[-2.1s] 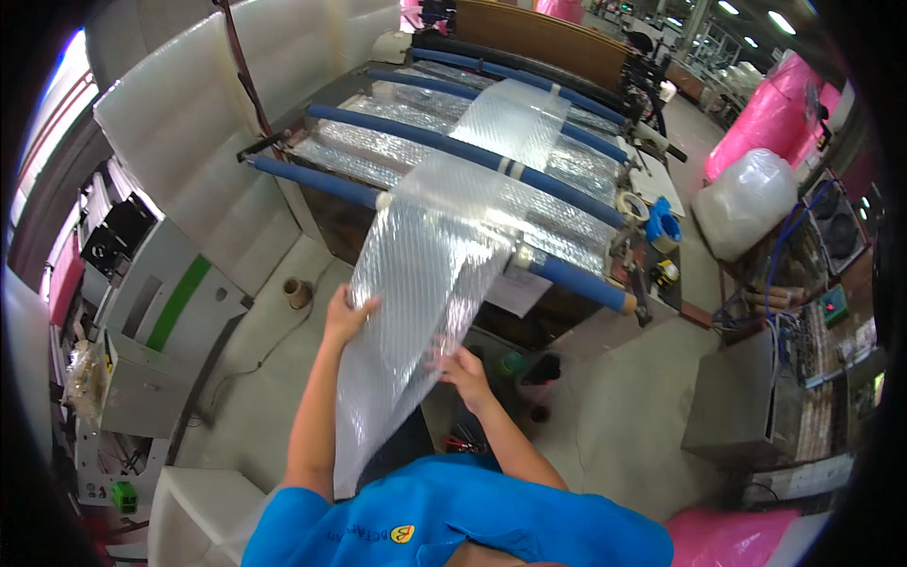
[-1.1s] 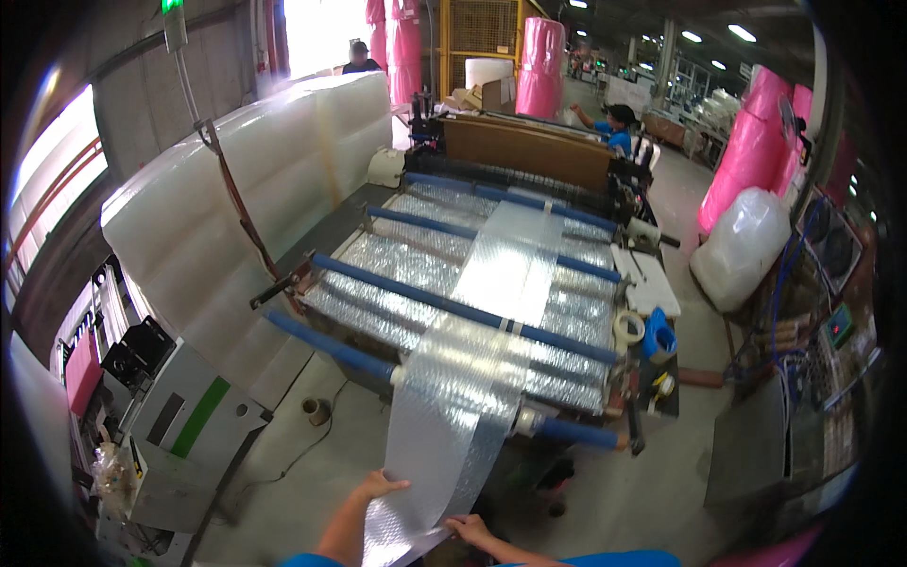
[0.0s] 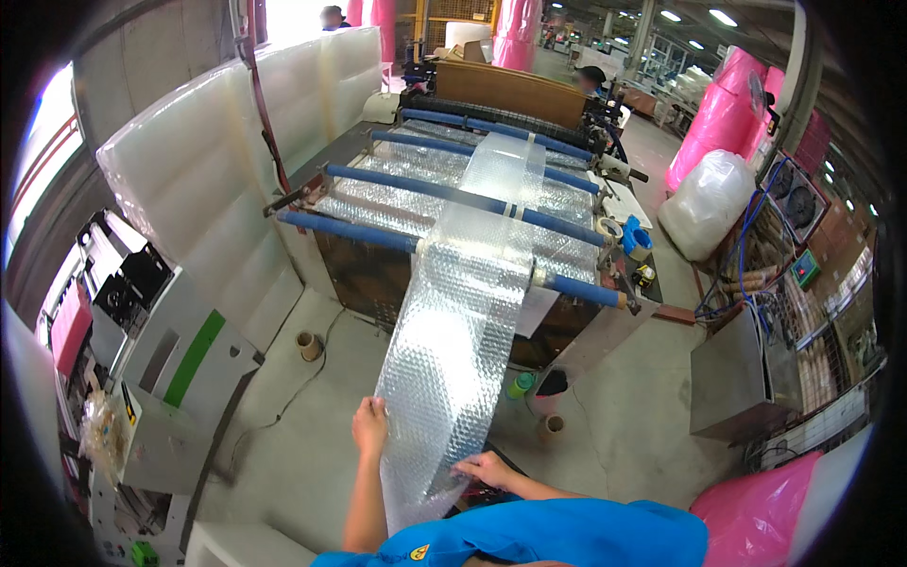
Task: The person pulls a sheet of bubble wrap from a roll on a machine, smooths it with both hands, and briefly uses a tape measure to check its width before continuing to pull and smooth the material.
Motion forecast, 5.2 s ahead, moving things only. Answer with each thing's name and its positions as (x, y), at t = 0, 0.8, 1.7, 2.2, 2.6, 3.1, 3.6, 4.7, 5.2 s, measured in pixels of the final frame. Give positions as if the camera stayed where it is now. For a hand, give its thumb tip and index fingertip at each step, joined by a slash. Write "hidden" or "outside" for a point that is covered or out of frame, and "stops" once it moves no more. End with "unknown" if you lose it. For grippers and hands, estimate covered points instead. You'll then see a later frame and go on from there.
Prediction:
left hand: (380, 401)/(376, 405) (385, 378)/(378, 383) (395, 393)/(368, 382) (386, 387)/(370, 380) (380, 386)/(368, 380) (395, 393)/(381, 388) (399, 394)/(385, 391) (387, 395)/(362, 391) (385, 396)/(367, 393)
right hand: (459, 467)/(455, 467) (462, 439)/(457, 442) (453, 436)/(451, 444) (451, 440)/(446, 443) (442, 431)/(441, 440) (456, 432)/(456, 439) (459, 433)/(459, 444) (450, 425)/(452, 439) (460, 424)/(461, 439)

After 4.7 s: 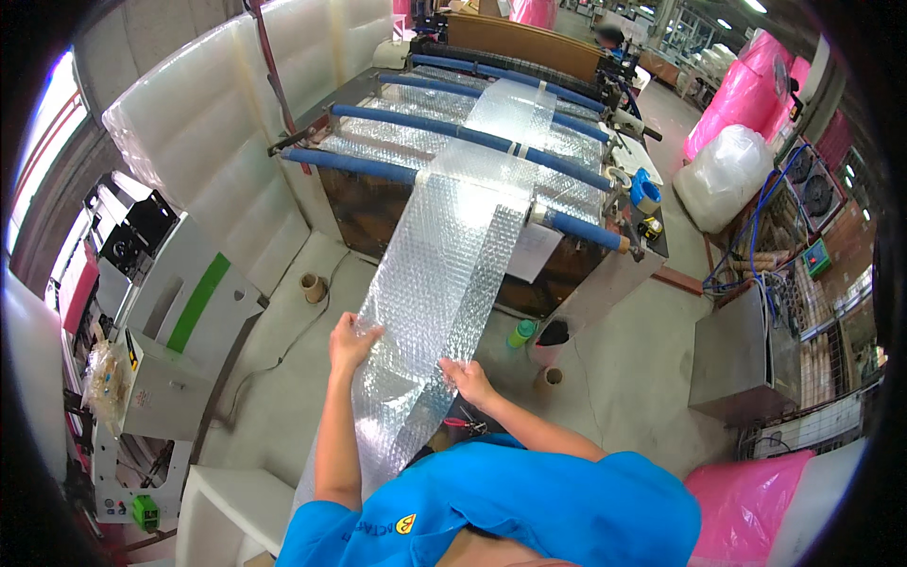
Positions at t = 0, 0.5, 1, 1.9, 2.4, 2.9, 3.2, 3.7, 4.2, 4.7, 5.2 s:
clear bubble wrap sheet: (451, 269) (447, 269) (453, 267) (458, 262) (461, 249) (450, 265) (449, 271) (451, 271) (453, 269) (452, 270) (452, 254)
left hand: (381, 328)/(356, 324) (378, 328)/(361, 326) (372, 330)/(367, 331) (390, 323)/(385, 331) (415, 243)/(404, 249) (394, 345)/(370, 338) (376, 342)/(359, 337) (384, 342)/(365, 342) (389, 342)/(368, 339) (390, 347)/(373, 349) (408, 273)/(391, 274)
right hand: (443, 362)/(445, 378) (453, 362)/(454, 378) (450, 366)/(450, 377) (459, 355)/(458, 366) (490, 271)/(486, 283) (448, 368)/(448, 375) (447, 375)/(450, 390) (452, 370)/(459, 378) (453, 367)/(460, 378) (453, 373)/(458, 382) (477, 297)/(474, 306)

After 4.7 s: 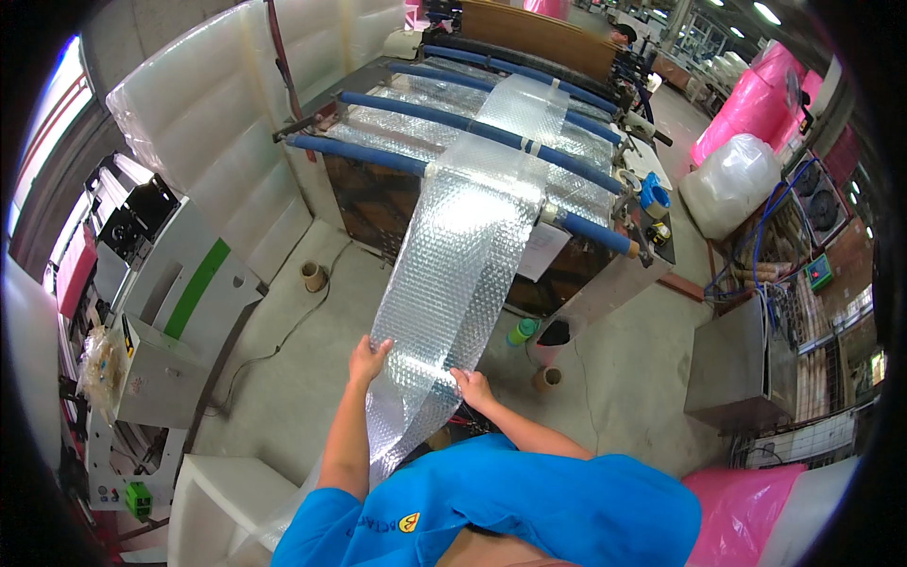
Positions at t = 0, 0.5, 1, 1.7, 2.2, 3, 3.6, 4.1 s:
clear bubble wrap sheet: (456, 266) (457, 251) (455, 266) (451, 278) (454, 268) (458, 269) (462, 245) (464, 257)
left hand: (391, 342)/(374, 344) (412, 268)/(395, 268) (390, 360)/(359, 346) (385, 363)/(366, 350) (388, 364)/(367, 350) (403, 372)/(375, 357) (431, 273)/(393, 263) (403, 343)/(372, 331)
right hand: (454, 371)/(458, 380) (482, 295)/(478, 304) (449, 366)/(451, 380) (452, 371)/(456, 386) (449, 370)/(446, 376) (449, 376)/(448, 383) (488, 275)/(483, 283) (454, 355)/(451, 364)

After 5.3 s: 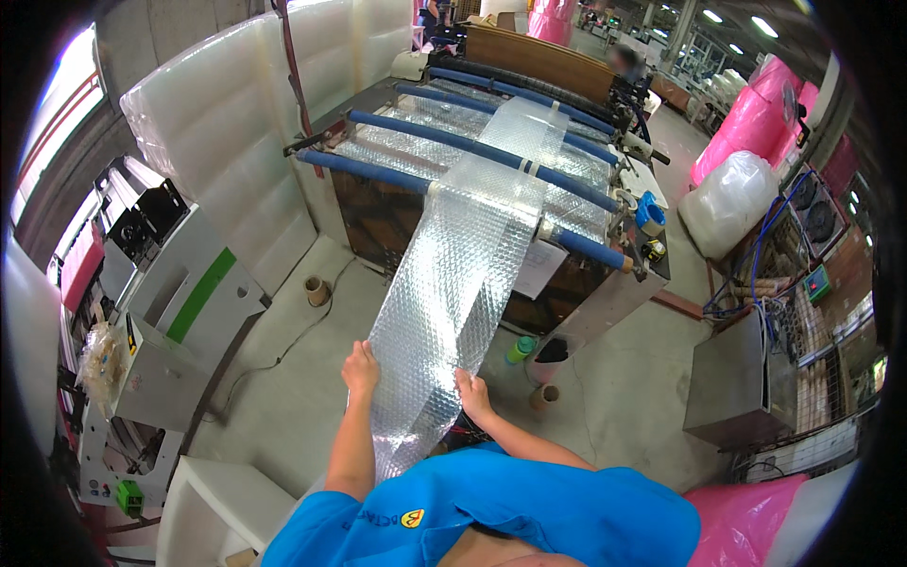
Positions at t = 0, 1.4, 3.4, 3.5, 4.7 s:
clear bubble wrap sheet: (456, 281) (460, 263) (467, 266) (467, 266) (458, 274)
left hand: (366, 343)/(363, 352) (418, 263)/(399, 269) (413, 310)/(392, 307) (413, 310)/(391, 308) (394, 334)/(372, 326)
right hand: (458, 371)/(457, 384) (498, 258)/(515, 234) (543, 244)/(549, 221) (541, 246)/(549, 219) (463, 350)/(461, 359)

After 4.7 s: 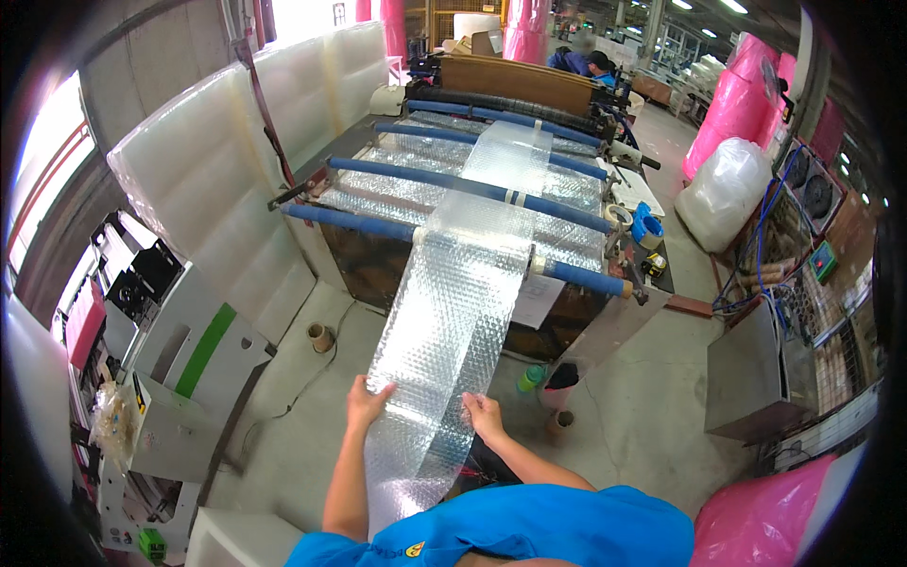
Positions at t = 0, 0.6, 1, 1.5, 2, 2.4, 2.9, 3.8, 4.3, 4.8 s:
clear bubble wrap sheet: (453, 319) (455, 327) (458, 321) (452, 320) (459, 308) (463, 300) (455, 293) (455, 315) (455, 309) (456, 304)
yellow and black tape measure: (655, 264) (655, 264) (655, 264) (655, 264) (655, 264) (655, 264) (657, 265) (527, 389) (398, 371) (434, 347)
left hand: (395, 385)/(373, 378) (396, 378)/(379, 379) (389, 377)/(380, 382) (386, 378)/(379, 384) (401, 359)/(392, 367) (419, 289)/(408, 300) (414, 366)/(400, 363) (396, 373)/(404, 369) (391, 366)/(394, 357) (384, 370)/(385, 373)
right hand: (467, 394)/(465, 403) (473, 389)/(473, 401) (475, 391)/(475, 402) (472, 392)/(472, 402) (485, 374)/(482, 387) (672, 315)/(677, 317) (659, 283)/(657, 257) (535, 377)/(518, 366) (401, 389)/(404, 356) (433, 364)/(438, 331)

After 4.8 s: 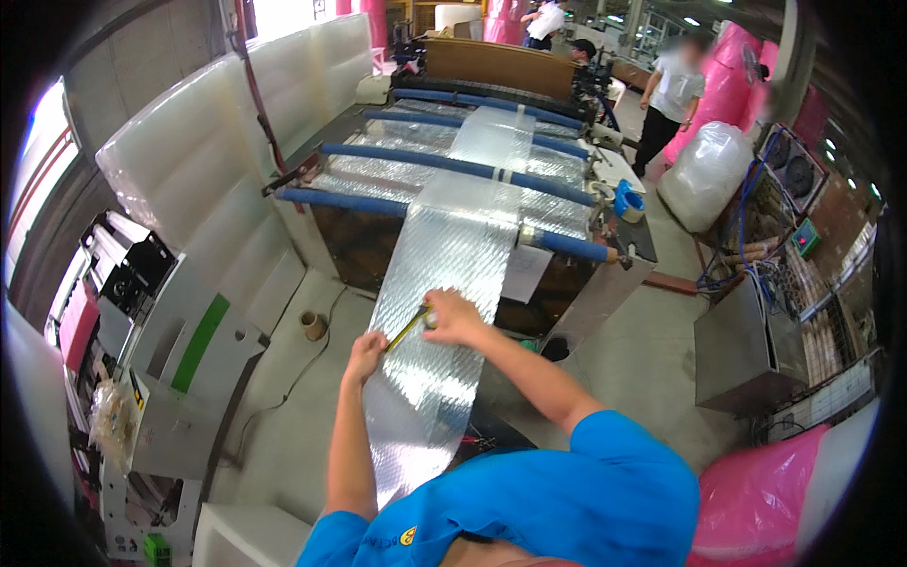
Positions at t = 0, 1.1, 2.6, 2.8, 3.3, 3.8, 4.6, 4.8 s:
clear bubble wrap sheet: (446, 276) (441, 306) (448, 281) stops
yellow and black tape measure: (428, 318) (439, 272) (552, 207) (551, 208) (617, 205) (605, 223) (493, 326) (497, 328)
left hand: (380, 345)/(381, 347) (410, 280)/(408, 279) (404, 332)/(398, 330) (404, 335)/(398, 335) (416, 298)/(399, 292) (397, 272)/(396, 281) (414, 301)/(403, 299) (416, 313)/(405, 311)
right hand: (428, 334)/(432, 302) (435, 286)/(442, 261) (543, 219)/(555, 202) (543, 219)/(555, 202) (628, 193)/(618, 194) (609, 207)/(601, 211) (491, 310)/(481, 317) (494, 311)/(484, 319)

